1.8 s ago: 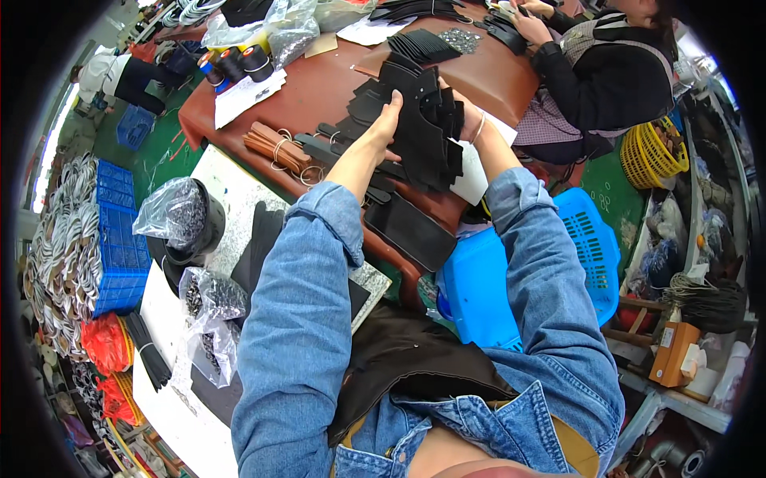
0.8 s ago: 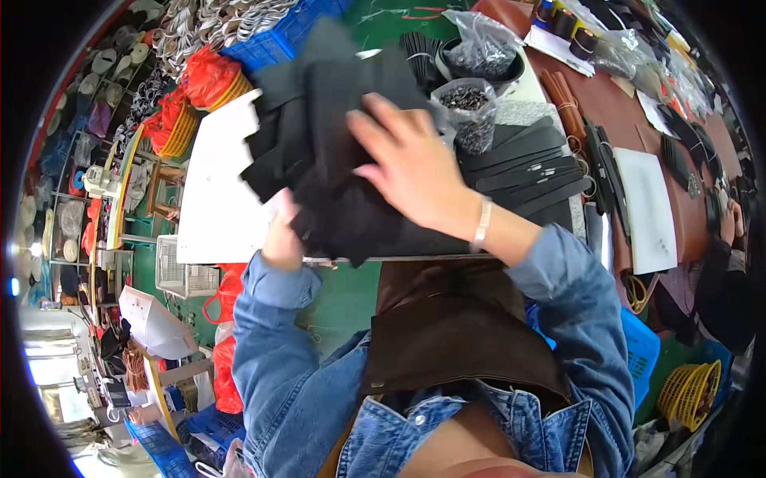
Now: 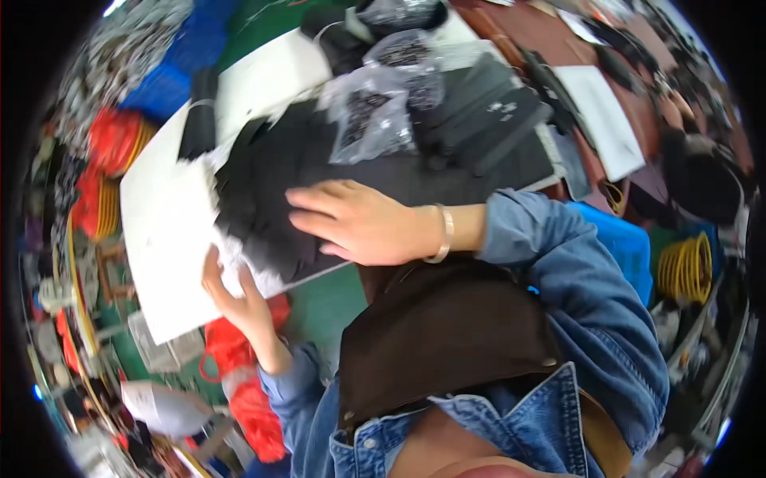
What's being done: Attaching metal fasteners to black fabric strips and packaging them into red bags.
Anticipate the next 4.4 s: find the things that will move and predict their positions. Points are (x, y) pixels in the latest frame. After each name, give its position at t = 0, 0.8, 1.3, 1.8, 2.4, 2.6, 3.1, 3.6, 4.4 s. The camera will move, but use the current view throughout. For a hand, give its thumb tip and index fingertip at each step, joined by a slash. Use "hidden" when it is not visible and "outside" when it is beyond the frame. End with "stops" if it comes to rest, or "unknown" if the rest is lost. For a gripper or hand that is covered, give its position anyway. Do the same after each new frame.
bundle of narrow black strips: (485, 117) (499, 128) (569, 71) (561, 90) (588, 123) (594, 128) (591, 138) (587, 132) (594, 149)
left hand: (237, 261)/(213, 245) (353, 251)/(348, 228) (418, 223)/(419, 178) (539, 171)/(524, 84) (440, 131)/(433, 127) (447, 129)/(441, 124) (438, 113)/(437, 97) (318, 220)/(301, 201) (333, 225)/(311, 210)
right hand: (337, 242)/(308, 210) (498, 139)/(471, 122) (534, 91)/(536, 62) (502, 129)/(518, 88) (557, 130)/(564, 99) (569, 137)/(576, 104) (569, 144)/(575, 111) (538, 148)/(548, 129) (545, 163)/(555, 140)

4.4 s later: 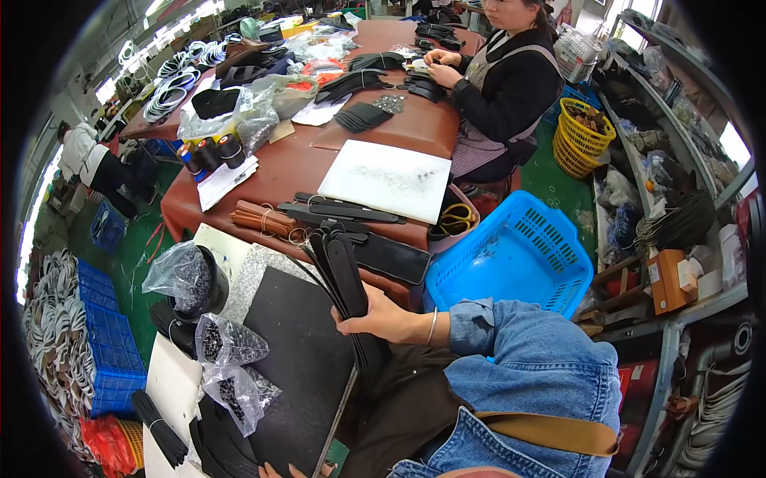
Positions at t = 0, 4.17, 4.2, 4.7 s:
bundle of narrow black strips: (348, 290) (326, 344) (326, 345) (290, 315)
left hand: (287, 464)/(267, 465) (320, 455)/(298, 450) (320, 456)/(298, 450) (307, 466)/(284, 466)
right hand: (340, 331)/(334, 299) (342, 353)/(321, 321) (342, 351)/(320, 319) (328, 286)/(281, 282)

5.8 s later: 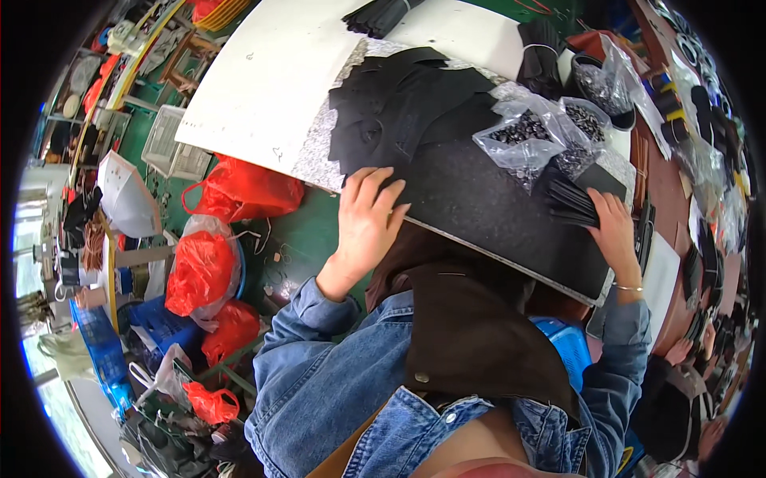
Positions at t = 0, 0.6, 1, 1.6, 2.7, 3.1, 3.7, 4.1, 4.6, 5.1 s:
bundle of narrow black strips: (580, 201) (581, 204) (571, 218) hidden hidden hidden hidden hidden hidden hidden
large red plastic bag: (245, 191) (245, 191) (245, 191) (245, 191) (253, 177) (219, 194) (222, 202) (222, 202) (270, 211) (258, 199)
smaller red plastic bag: hidden hidden hidden hidden (228, 186) (196, 193) (186, 227) (232, 257) stops
left hand: (401, 208)/(402, 185) (400, 251)/(404, 232) (367, 289)/(360, 275) (242, 192)/(223, 202) (240, 199)/(239, 201) (230, 195)/(230, 192) (240, 265)/(233, 259) (278, 284)/(280, 286) (244, 269)/(240, 264) (202, 220)/(198, 215)
right hand: (591, 228)/(593, 187) (565, 230)/(600, 188) (510, 280)/(507, 281) (285, 241)/(283, 234) (266, 205)/(274, 198) (230, 186)/(230, 186) (227, 257)/(227, 256) (273, 280)/(277, 278) (281, 229)/(298, 225) (265, 151)/(268, 139)

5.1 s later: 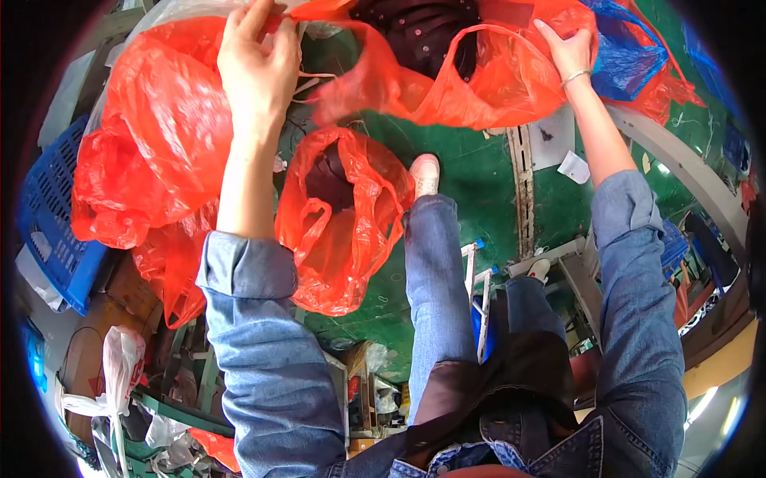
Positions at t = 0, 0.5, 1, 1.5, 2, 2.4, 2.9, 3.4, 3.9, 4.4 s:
large red plastic bag: (443, 72) (460, 86) (487, 120) (473, 118) (447, 119) stops
smaller red plastic bag: (339, 219) (339, 219) (339, 219) (339, 219) (319, 234) (331, 245) (322, 266) (368, 197) (350, 236) (380, 219)
left hand: (286, 21)/outside (341, 13)/outside unknown
right hand: (535, 24)/(553, 19) (536, 148)/(543, 153) (660, 145)/(637, 137) (587, 163)/(580, 151) (353, 209)/(377, 179) (361, 205)/(377, 191) (406, 255)/(409, 254) (457, 205)/(466, 193) (409, 306)/(411, 294) outside

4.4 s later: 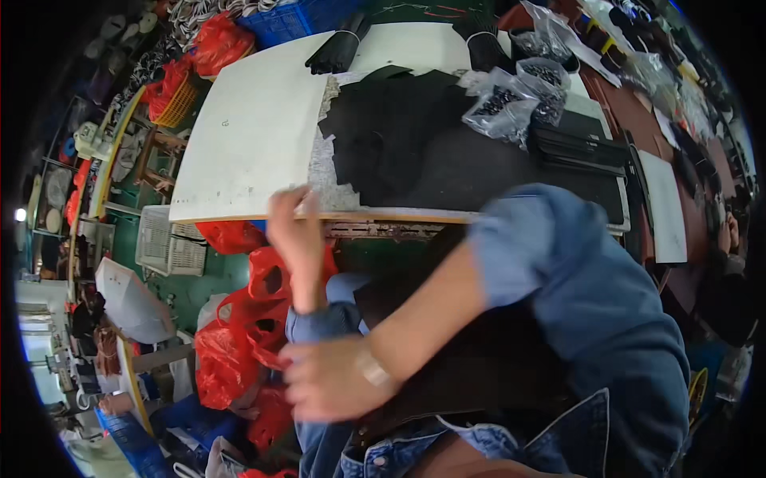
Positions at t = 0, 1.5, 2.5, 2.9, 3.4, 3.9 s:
curved black fabric piece: hidden (494, 201) (516, 201) (533, 200) (511, 193) (497, 194)
narrow black strip: hidden (514, 187) (534, 197) (531, 197) (508, 185) (495, 190)
left hand: (310, 208)/(298, 201) (457, 237)/(463, 208) (455, 236)/(475, 222) (470, 216)/(477, 201) (496, 196)/(501, 179) (502, 209)/(502, 179)
right hand: (323, 414)/(321, 405) (535, 168)/(530, 160) (537, 70)/(536, 67) (548, 84)/(545, 85) (518, 195)/(527, 184) (508, 200)/(515, 184)

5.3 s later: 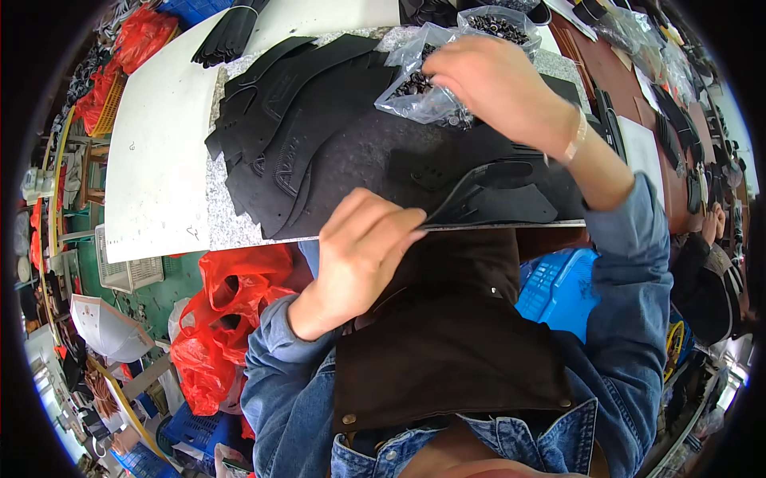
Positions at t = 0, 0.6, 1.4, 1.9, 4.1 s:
curved black fabric piece: (473, 209) (473, 219) (434, 251) (408, 242) (410, 241)
narrow black strip: (467, 185) (471, 195) (433, 244) (408, 233) (426, 210)
left hand: (414, 232)/(416, 215) (422, 251)/(415, 240) (437, 247)/(423, 235) (405, 246)/(381, 237) (408, 246)/(391, 241)
right hand: (441, 90)/(438, 82) (431, 57)/(423, 52) (432, 240)/(434, 225) (441, 248)/(452, 224) (454, 210)/(471, 199)

